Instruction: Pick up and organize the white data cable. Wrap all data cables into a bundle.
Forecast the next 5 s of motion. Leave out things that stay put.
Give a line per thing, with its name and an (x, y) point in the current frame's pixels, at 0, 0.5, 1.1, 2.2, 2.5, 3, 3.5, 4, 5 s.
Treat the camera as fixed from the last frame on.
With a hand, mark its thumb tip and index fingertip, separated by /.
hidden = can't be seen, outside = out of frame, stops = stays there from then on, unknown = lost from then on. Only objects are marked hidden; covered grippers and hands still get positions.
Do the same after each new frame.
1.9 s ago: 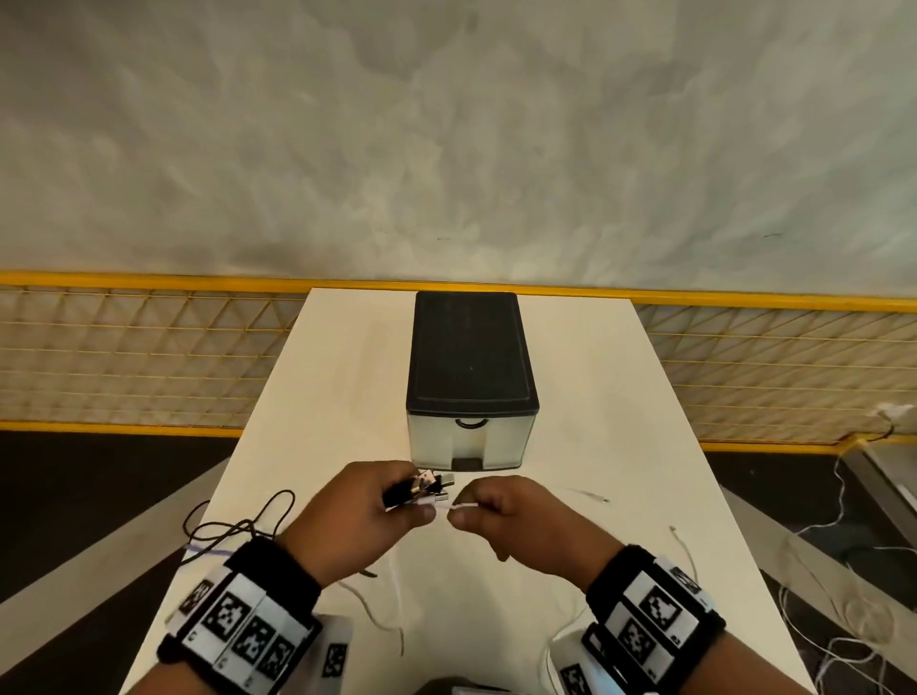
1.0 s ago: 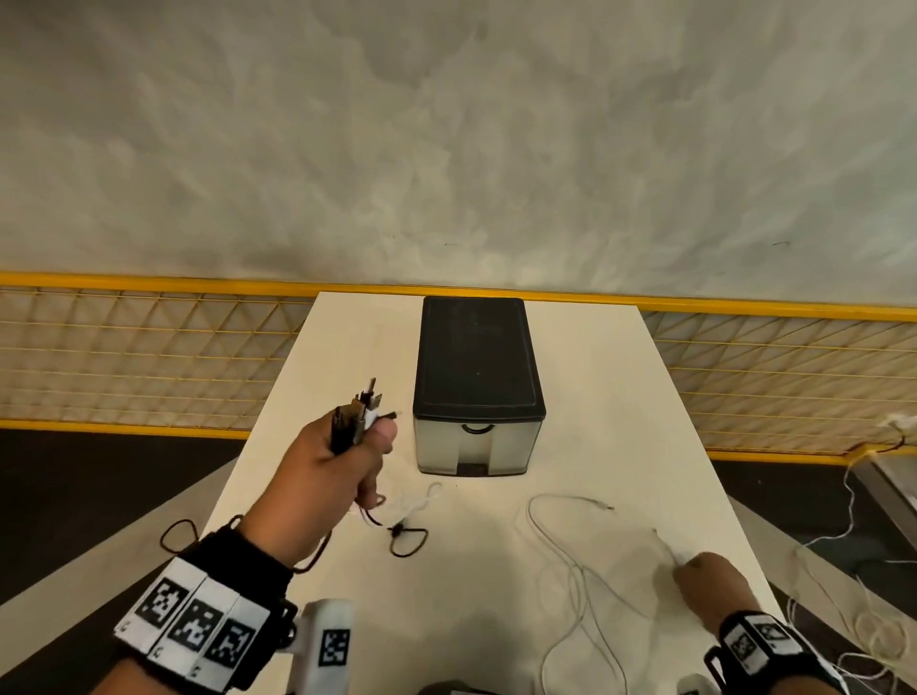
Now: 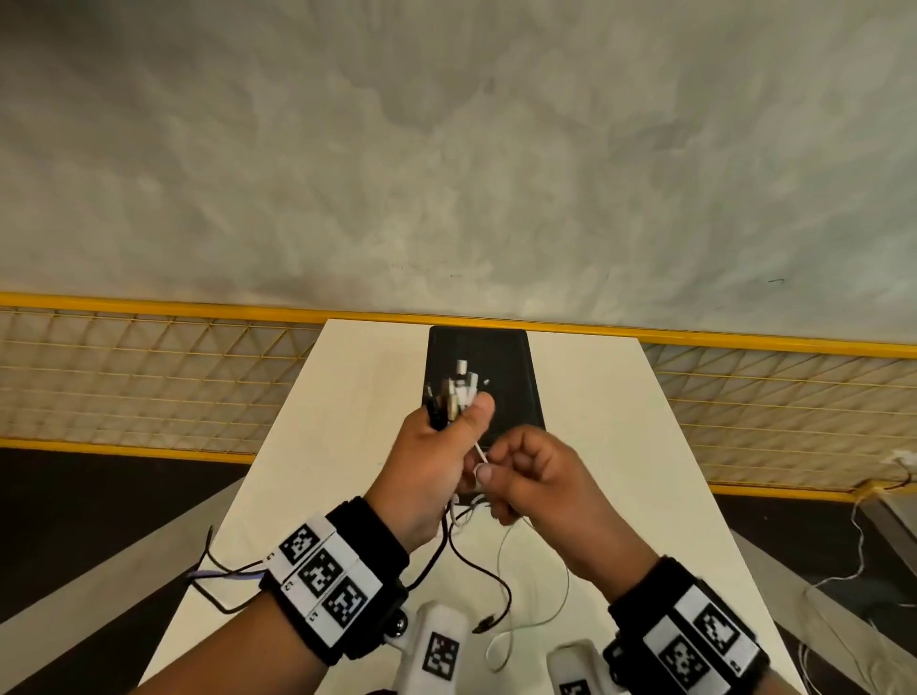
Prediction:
bundle of black, white and blue data cables: (451, 404) (30, 298) (443, 490) (428, 508) (349, 468) (169, 394) (480, 407) (462, 410) (426, 412)
white data cable: (519, 602) (384, 455) (477, 506) (465, 515) (431, 503) (223, 466) hidden hidden hidden
left hand: (485, 393)/(481, 434) (45, 253)/(90, 317) (482, 514)/(453, 519) (446, 534)/(442, 540) (373, 487)/(359, 492) (206, 396)/(191, 413) (532, 377)/(540, 425) (522, 424)/(514, 419) (420, 297)/(429, 370)
right hand: (481, 470)/(492, 470) (562, 546)/(569, 565) (482, 503)/(486, 523) (469, 517)/(484, 538) (485, 528)/(491, 543) (544, 512)/(537, 505) (455, 527)/(452, 442) (445, 497)/(450, 506) (502, 537)/(516, 544)

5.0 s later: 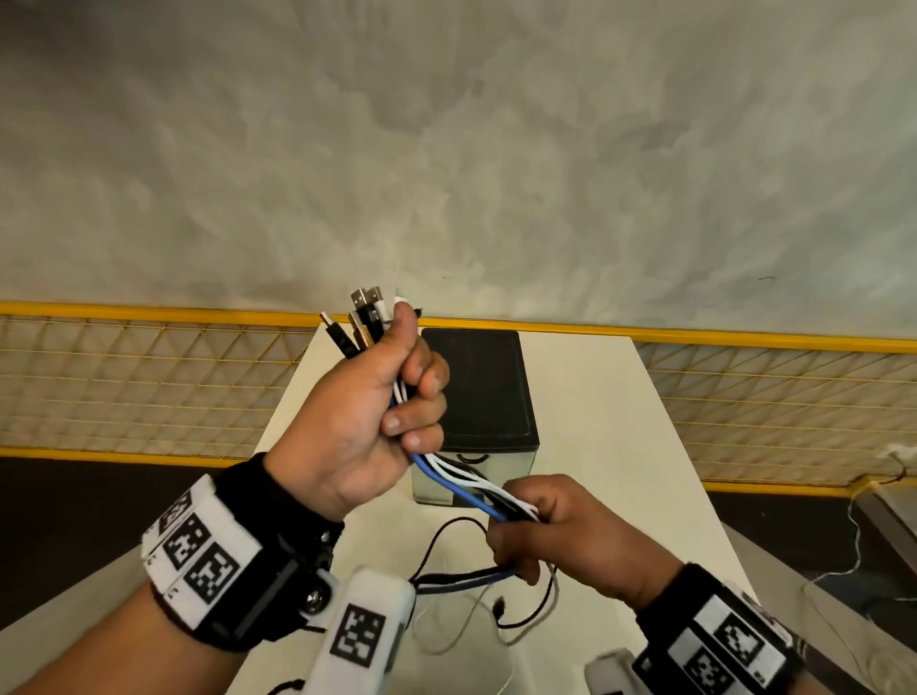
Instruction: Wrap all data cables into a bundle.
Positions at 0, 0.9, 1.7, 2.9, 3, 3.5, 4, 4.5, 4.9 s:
bundle of black, white and blue data cables: (408, 416) (466, 523) (473, 468) (463, 454) (466, 462) (466, 453) (447, 456) (415, 395) (462, 503)
left hand: (400, 300)/(408, 373) (507, 517)/(503, 542) (483, 456)/(478, 487) (511, 427)/(513, 440) (511, 430)/(509, 447) (503, 415)/(501, 435) (482, 404)/(458, 428) (471, 346)/(423, 365) (505, 518)/(493, 494)
right hand: (487, 539)/(501, 546) (492, 528)/(495, 511) (497, 482)/(483, 480) (462, 479)/(457, 405) (459, 504)/(454, 417) (476, 525)/(545, 388) (450, 582)/(436, 565) (463, 518)/(466, 514) (486, 528)/(487, 522)

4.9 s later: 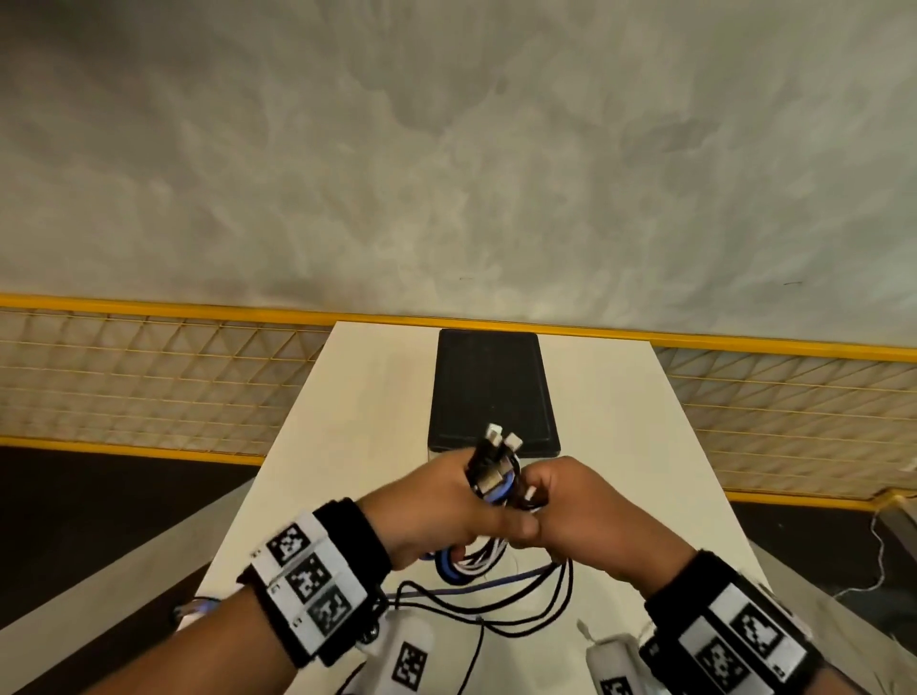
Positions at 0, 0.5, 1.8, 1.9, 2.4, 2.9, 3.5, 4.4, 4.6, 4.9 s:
bundle of black, white and blue data cables: (487, 509) (492, 522) (492, 475) (490, 474) (479, 465) (461, 442) (455, 434) (437, 427) (459, 459) (480, 516)
left hand: (532, 526)/(521, 500) (506, 569)/(526, 547) (534, 462)/(541, 439) (535, 466)/(537, 443) (513, 460)/(523, 441) (487, 424)/(497, 417) (501, 416)/(496, 417) (487, 388)/(459, 414) (513, 461)/(487, 466) (520, 536)/(521, 528)
right hand: (512, 536)/(513, 529) (510, 540)/(500, 497) (525, 409)/(484, 404) (527, 401)/(492, 394) (518, 415)/(496, 387) (491, 455)/(487, 397) (481, 484)/(454, 445) (486, 521)/(495, 521) (512, 520)/(502, 511) (520, 510)/(528, 499)

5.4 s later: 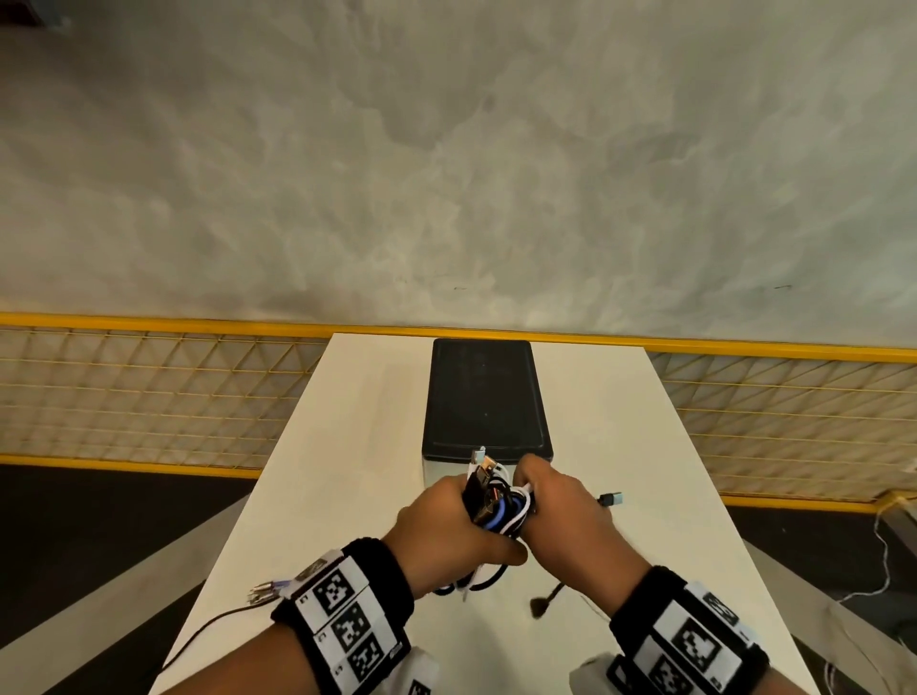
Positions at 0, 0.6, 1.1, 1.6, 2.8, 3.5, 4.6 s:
bundle of black, white and blue data cables: (494, 513) (490, 514) (477, 465) (481, 475) (420, 462) (420, 462) (463, 530)
left hand: (530, 554)/(520, 520) (514, 561)/(501, 543) (515, 467)/(523, 437) (522, 474)/(522, 436) (453, 457)/(453, 454) (455, 457)/(460, 447) (516, 509)/(513, 513)
right hand: (518, 503)/(523, 503) (543, 509)/(529, 505) (523, 423)/(499, 420) (521, 418)/(487, 402) (475, 551)/(475, 504) (496, 535)/(438, 466) (499, 502)/(511, 499)

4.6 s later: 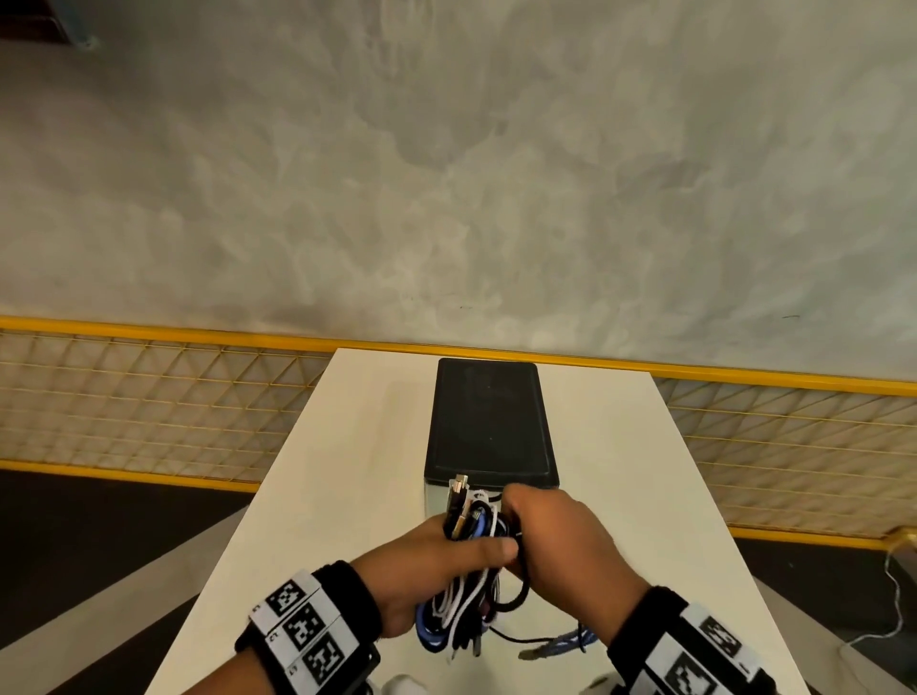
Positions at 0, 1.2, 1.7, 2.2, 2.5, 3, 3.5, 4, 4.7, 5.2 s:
bundle of black, white and blue data cables: (467, 565) (445, 511) (470, 531) (439, 489) (417, 496) (461, 575) (464, 560) (455, 551) (461, 559) (444, 523)
left hand: (523, 545)/(520, 548) (475, 520)/(475, 516) (510, 540)/(518, 506) (470, 476)/(471, 474) (452, 502)/(464, 476) (480, 603)/(498, 579) (497, 583)/(513, 549) (481, 568)/(489, 548) (494, 574)/(503, 550) (477, 529)/(484, 508)
right hand: (505, 534)/(517, 532) (511, 512)/(504, 523) (516, 478)/(453, 481) (456, 588)/(442, 532) (467, 634)/(464, 638) (485, 565)/(465, 551) (495, 567)/(473, 520) (506, 534)/(512, 522) (489, 550)/(503, 538) (528, 490)/(504, 507)

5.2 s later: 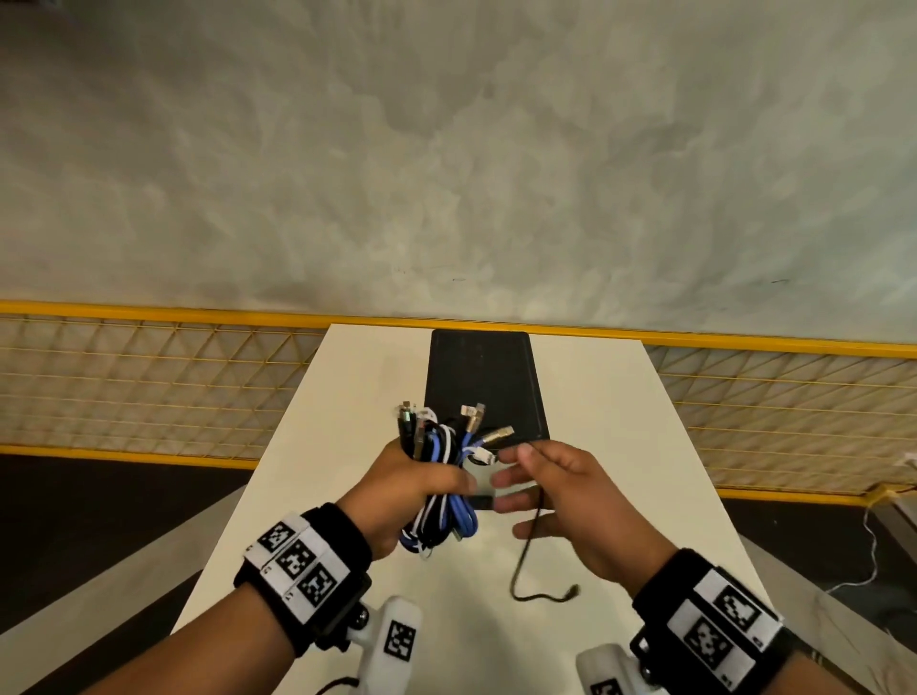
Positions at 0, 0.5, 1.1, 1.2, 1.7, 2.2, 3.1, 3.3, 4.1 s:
bundle of black, white and blue data cables: (440, 480) (466, 494) (464, 490) (458, 487) (433, 446) (448, 533) (455, 516) (455, 518) (444, 509)
left hand: (472, 485)/(478, 466) (507, 500)/(508, 474) (493, 493)/(497, 466) (487, 484)/(493, 459) (462, 438)/(474, 405) (479, 545)/(493, 528) (483, 528)/(492, 506) (480, 528)/(492, 503) (467, 516)/(480, 484)
right hand: (520, 447)/(497, 464) (490, 449)/(467, 465) (497, 439)/(458, 464) (501, 437)/(462, 454) (474, 539)/(469, 563) (495, 550)/(484, 561) (504, 528)/(481, 498) (495, 533)/(473, 493) (454, 527)/(446, 461)

